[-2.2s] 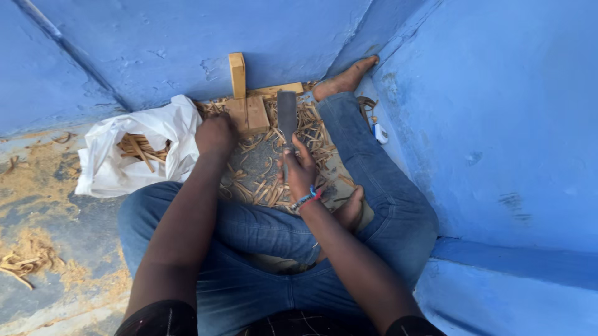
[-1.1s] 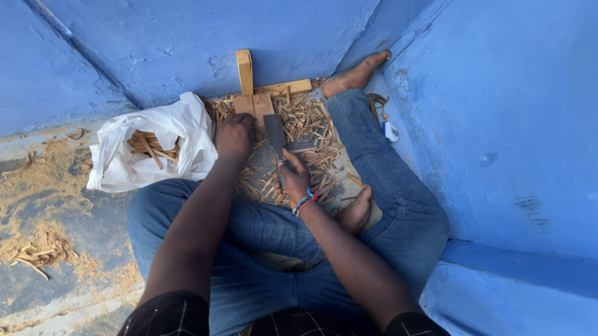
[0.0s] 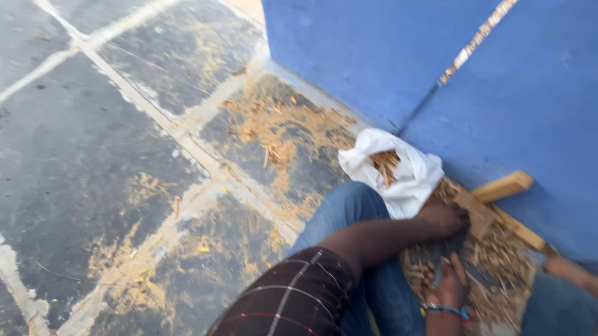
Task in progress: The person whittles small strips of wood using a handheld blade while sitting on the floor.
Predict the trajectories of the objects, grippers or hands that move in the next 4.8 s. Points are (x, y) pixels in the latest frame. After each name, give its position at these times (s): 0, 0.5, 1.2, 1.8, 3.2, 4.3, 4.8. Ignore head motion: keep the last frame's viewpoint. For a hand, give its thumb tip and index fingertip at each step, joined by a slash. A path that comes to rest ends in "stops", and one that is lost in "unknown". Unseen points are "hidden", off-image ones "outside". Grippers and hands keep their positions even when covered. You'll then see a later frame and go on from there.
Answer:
wide flat metal chisel: (441, 250) (455, 245) (450, 250) (446, 255) (479, 271) (472, 272) (565, 299)
left hand: (456, 230)/(463, 226) (460, 226)/(467, 221) (460, 231)/(454, 226) (446, 251)/(460, 242) (442, 234)/(452, 232) (385, 172)/(389, 174) (396, 175)/(408, 169)
right hand: (444, 263)/(453, 253) (450, 258)/(459, 248) (448, 245)/(452, 237) (440, 263)/(446, 256) (463, 280)/(475, 276) (458, 281)/(469, 277) (544, 319)/(554, 313)

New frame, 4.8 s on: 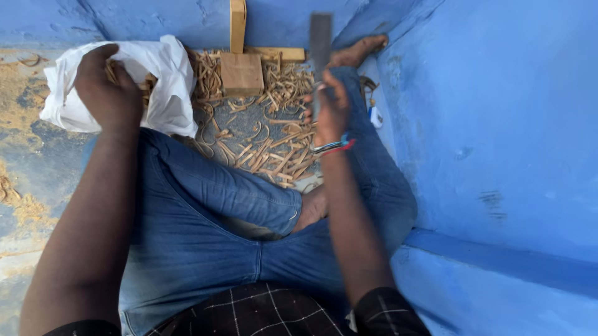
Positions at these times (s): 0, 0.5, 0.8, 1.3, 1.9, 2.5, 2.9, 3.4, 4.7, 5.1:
wide flat metal chisel: (320, 60) (348, 99) (342, 95) (338, 96) (341, 97) (341, 91) (340, 71) (317, 97) (270, 118) (256, 118)
thin wood strip: hidden hidden (295, 139) (284, 117) (257, 125) (246, 138) (252, 118) hidden (247, 56) (246, 57)
left hand: (116, 72)/(116, 52) (277, 148)/(280, 141) (280, 146)/(286, 135) (282, 127)/(281, 114) (255, 120)/(253, 98) (253, 128)/(256, 125) (262, 120)/(258, 108) (241, 80)/(237, 74) (246, 98)/(247, 73) (286, 130)/(279, 134)
right hand: (321, 88)/(323, 76) (346, 121)/(350, 111) (341, 118)/(343, 107) (336, 116)/(339, 107) (338, 115)/(342, 105) (336, 107)/(342, 98) (334, 93)/(340, 81) (316, 116)/(318, 106) (270, 146)/(276, 128) (258, 159)/(257, 156)

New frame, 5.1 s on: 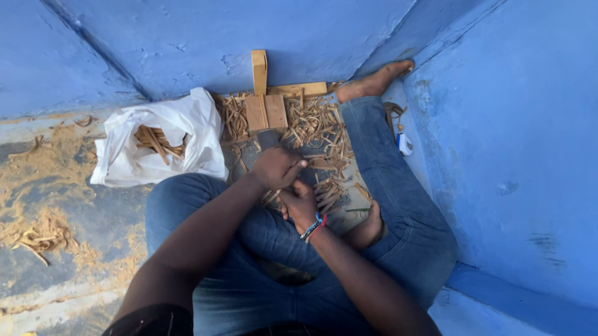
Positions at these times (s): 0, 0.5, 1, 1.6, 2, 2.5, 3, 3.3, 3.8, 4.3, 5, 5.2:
wide flat metal chisel: (274, 152) (260, 134) (261, 129) (292, 96) (309, 132) (285, 143) (284, 145) (279, 143) (284, 147) (264, 145) (288, 123) (295, 129)
thin wood strip: (264, 112) (264, 112) (264, 112) (264, 112) (252, 108) (255, 107) (257, 107) (251, 104) (255, 108) stops
left hand: (305, 165)/(298, 167) (293, 136)/(284, 141) (290, 120)/(282, 130) (238, 108)/(239, 94) (255, 128)/(260, 117) (251, 128)/(253, 119) (254, 127)/(257, 121) (255, 129)/(253, 119) (279, 160)/(283, 132) (264, 151)/(264, 126) (252, 118)/(255, 93) (258, 134)/(265, 115)
right hand: (279, 193)/(277, 189) (266, 168)/(267, 167) (265, 158)/(266, 149) (285, 126)/(294, 108) (311, 159)/(316, 142) (288, 166)/(291, 151) (285, 169)/(290, 151) (282, 169)/(286, 150) (283, 182)/(290, 161) (268, 177)/(269, 158) (285, 147)/(292, 130) (296, 157)/(302, 139)

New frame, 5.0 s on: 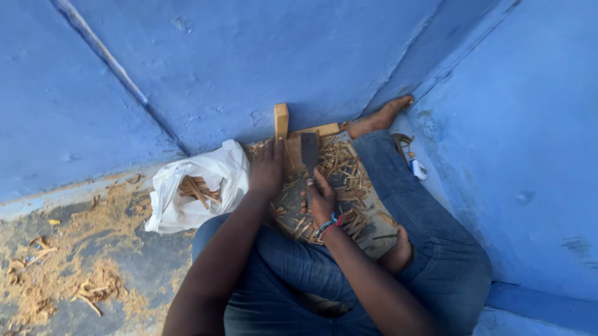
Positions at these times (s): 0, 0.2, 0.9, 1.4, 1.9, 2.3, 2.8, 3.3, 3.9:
wide flat metal chisel: (310, 162) (317, 167) (302, 180) (304, 185) (299, 190) (298, 190) (296, 191) (300, 192) (289, 173)
left hand: (279, 161)/(281, 139) (284, 174)/(290, 157) (276, 171)/(280, 165) (283, 171)/(287, 161) (282, 171)/(288, 158) (280, 172)/(287, 158) (280, 172)/(286, 159) (293, 186)/(290, 165) (294, 189)/(292, 164)
right hand: (309, 183)/(314, 169) (319, 192)/(323, 176) (308, 202)/(308, 188) (309, 206)/(310, 192) (307, 213)/(306, 199) (305, 212)/(304, 199) (305, 212)/(303, 200) (306, 212)/(304, 201) (298, 191)/(294, 183)

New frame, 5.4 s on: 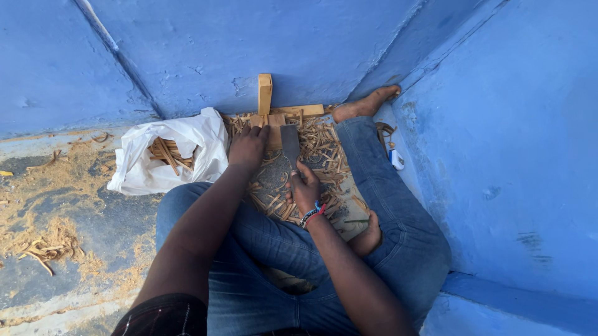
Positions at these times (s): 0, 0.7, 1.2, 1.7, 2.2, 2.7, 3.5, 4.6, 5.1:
wide flat metal chisel: (292, 153) (290, 154) (288, 156) (291, 166) (276, 164) (279, 141) (274, 150) (307, 150) (289, 160)
left hand: (262, 140)/(266, 127) (266, 145)/(267, 142) (267, 144)/(269, 136) (288, 171)/(292, 148) (277, 166)/(278, 145) (277, 153)/(278, 133) (276, 154)/(277, 136) (267, 141)/(274, 134) (269, 143)/(272, 137)
right hand: (292, 173)/(295, 162) (290, 174)/(293, 164) (287, 179)/(293, 165) (286, 187)/(290, 170) (279, 185)/(279, 171) (282, 165)/(281, 155) (277, 164)/(275, 157) (302, 173)/(309, 160) (287, 186)/(293, 168)

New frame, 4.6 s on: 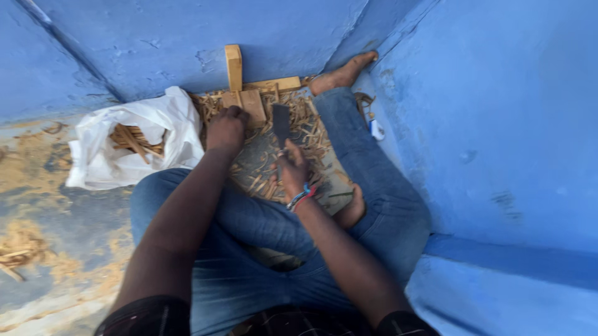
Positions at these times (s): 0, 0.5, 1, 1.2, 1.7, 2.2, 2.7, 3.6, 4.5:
wide flat metal chisel: (281, 132) (263, 143) (256, 148) (254, 147) (250, 148) (244, 136) (242, 129) (264, 134) (256, 147)
left hand: (239, 126)/(246, 117) (242, 127)/(244, 121) (232, 131)/(236, 124) (231, 130)/(235, 115) (251, 144)/(249, 122) (247, 135)/(245, 114) (245, 138)/(245, 120) (237, 129)/(240, 125) (263, 157)/(261, 133)
right hand: (278, 156)/(285, 142) (264, 170)/(269, 151) (260, 174)/(263, 155) (259, 173)/(262, 156) (255, 174)/(256, 157) (252, 161)/(251, 149) (249, 148)/(249, 138) (262, 154)/(266, 142) (265, 167)/(264, 156)

